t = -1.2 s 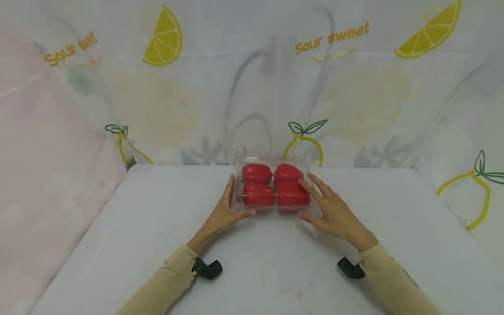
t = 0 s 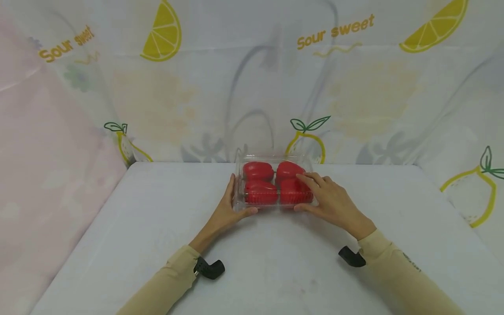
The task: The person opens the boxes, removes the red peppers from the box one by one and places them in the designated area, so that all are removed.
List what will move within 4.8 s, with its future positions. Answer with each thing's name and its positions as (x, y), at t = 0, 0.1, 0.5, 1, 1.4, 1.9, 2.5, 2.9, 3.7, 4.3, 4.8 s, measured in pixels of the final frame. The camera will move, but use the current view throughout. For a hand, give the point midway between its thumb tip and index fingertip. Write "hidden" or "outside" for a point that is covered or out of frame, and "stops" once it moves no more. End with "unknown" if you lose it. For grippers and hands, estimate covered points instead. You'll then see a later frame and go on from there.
right hand: (293, 193) (294, 194) (294, 196) (295, 199) (296, 199) (297, 198) (300, 199) (301, 198) (302, 200) (304, 199) (307, 190)

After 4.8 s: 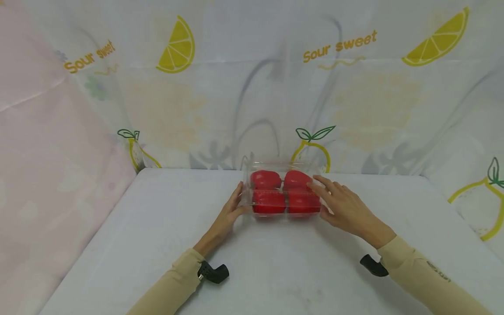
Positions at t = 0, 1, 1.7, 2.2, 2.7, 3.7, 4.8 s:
clear plastic clamshell box: (283, 190) (287, 185) (289, 181) stops
right hand: (312, 197) (327, 156) (322, 153) (317, 158) (319, 162) (302, 204) (297, 214)

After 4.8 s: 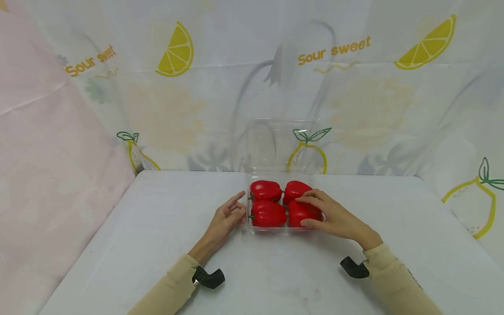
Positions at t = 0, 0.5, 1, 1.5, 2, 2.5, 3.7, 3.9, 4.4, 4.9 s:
red bell pepper: (305, 214) (305, 214) (306, 213) (306, 212) (308, 210) (311, 206) (316, 202) (318, 200) (322, 193) (327, 186)
right hand: (295, 214) (297, 214) (299, 210) (299, 214) (302, 208) (304, 204) (310, 200) (313, 199) (318, 193) (324, 185)

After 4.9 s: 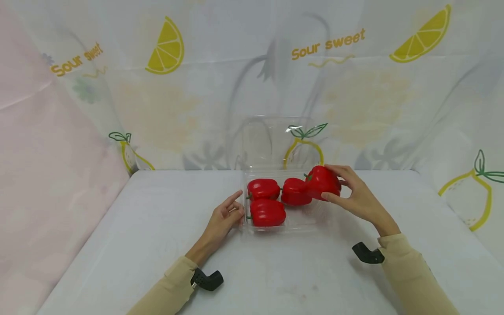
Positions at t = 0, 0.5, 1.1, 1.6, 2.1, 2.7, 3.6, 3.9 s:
red bell pepper: (323, 183) (330, 177) (336, 179) (340, 180) (339, 185) stops
right hand: (320, 182) (329, 175) (337, 173) (342, 172) (341, 177) (337, 178) stops

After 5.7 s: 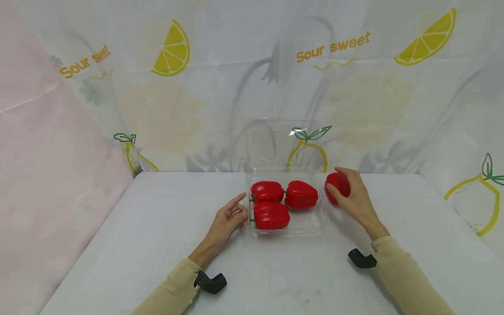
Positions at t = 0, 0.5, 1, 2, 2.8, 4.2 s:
right hand: (329, 179) (316, 187) (308, 194) (294, 196) (292, 198) (296, 191)

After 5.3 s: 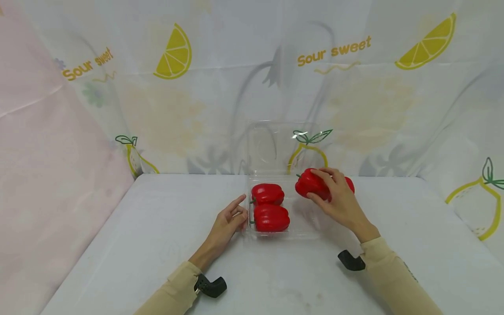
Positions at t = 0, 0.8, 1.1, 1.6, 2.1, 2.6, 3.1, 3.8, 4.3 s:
red bell pepper: (313, 184) (325, 179) (330, 177) (340, 175) (347, 174) (354, 175) (361, 175) (368, 178) (370, 181)
right hand: (307, 186) (322, 179) (327, 176) (337, 172) (345, 170) (355, 170) (363, 170) (372, 171) (375, 174)

